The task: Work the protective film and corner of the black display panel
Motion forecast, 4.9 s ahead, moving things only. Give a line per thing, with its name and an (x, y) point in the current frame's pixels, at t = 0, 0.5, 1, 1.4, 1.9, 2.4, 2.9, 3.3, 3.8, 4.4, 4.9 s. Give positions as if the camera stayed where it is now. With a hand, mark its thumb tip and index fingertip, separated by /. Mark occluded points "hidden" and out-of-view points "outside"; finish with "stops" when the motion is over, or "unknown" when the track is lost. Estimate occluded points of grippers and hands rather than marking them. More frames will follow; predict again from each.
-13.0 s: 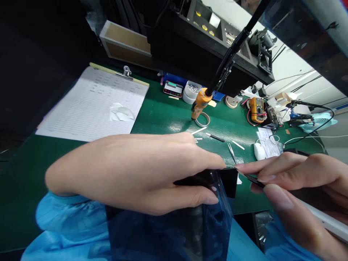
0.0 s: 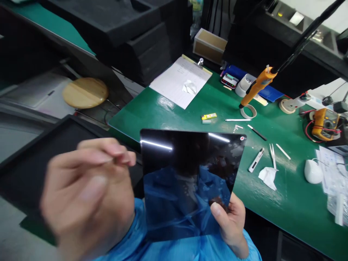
black display panel: (189, 185) (180, 184) (213, 199) (230, 211) (227, 212) (222, 205) (210, 201) (218, 201) (224, 204) (225, 208) (217, 210)
thin black-handled blade tool: (258, 133) (258, 133) (258, 133) (258, 133) (258, 133) (258, 133) (258, 133) (259, 131) (227, 181) (227, 185) (233, 187)
left hand: (122, 173)/(103, 158) (165, 157)/(167, 157) (198, 181)/(193, 169) (213, 183)/(211, 162) (213, 189)/(212, 166) (210, 188)/(207, 165) (191, 173)/(191, 171) (196, 170)/(202, 164) (210, 178)/(217, 162) (213, 179)/(223, 162) (200, 187)/(203, 177)
right hand: (209, 203)/(206, 201) (203, 196)/(197, 192) (235, 203)/(233, 209) (243, 143)/(240, 144) (237, 162)/(230, 157) (225, 125)/(227, 119) (254, 130)/(257, 126) (243, 127)/(246, 124) (217, 179)/(216, 178) (216, 181)/(215, 180) (208, 187)/(221, 189)

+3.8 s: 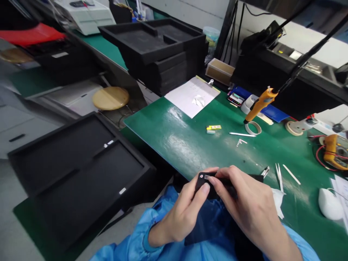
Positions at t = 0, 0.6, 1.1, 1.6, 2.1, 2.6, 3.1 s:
black display panel: (220, 214) (220, 216) (215, 224) (226, 219) (224, 185) (223, 179) (224, 177)
thin black-handled blade tool: (224, 182) (224, 185) (230, 190) (240, 183) (259, 143) (252, 143) (252, 143)
left hand: (207, 181)/(217, 169) (210, 183)/(223, 169) (197, 193)/(201, 185) (196, 175)/(201, 181) (199, 149)/(205, 154) (196, 149)/(199, 156) (198, 148)/(201, 155)
right hand: (214, 181)/(213, 181) (213, 182)/(212, 183) (205, 186)/(217, 194) (215, 180)/(232, 186) (241, 140)/(245, 143) (238, 142)/(242, 145) (238, 143)/(243, 145)

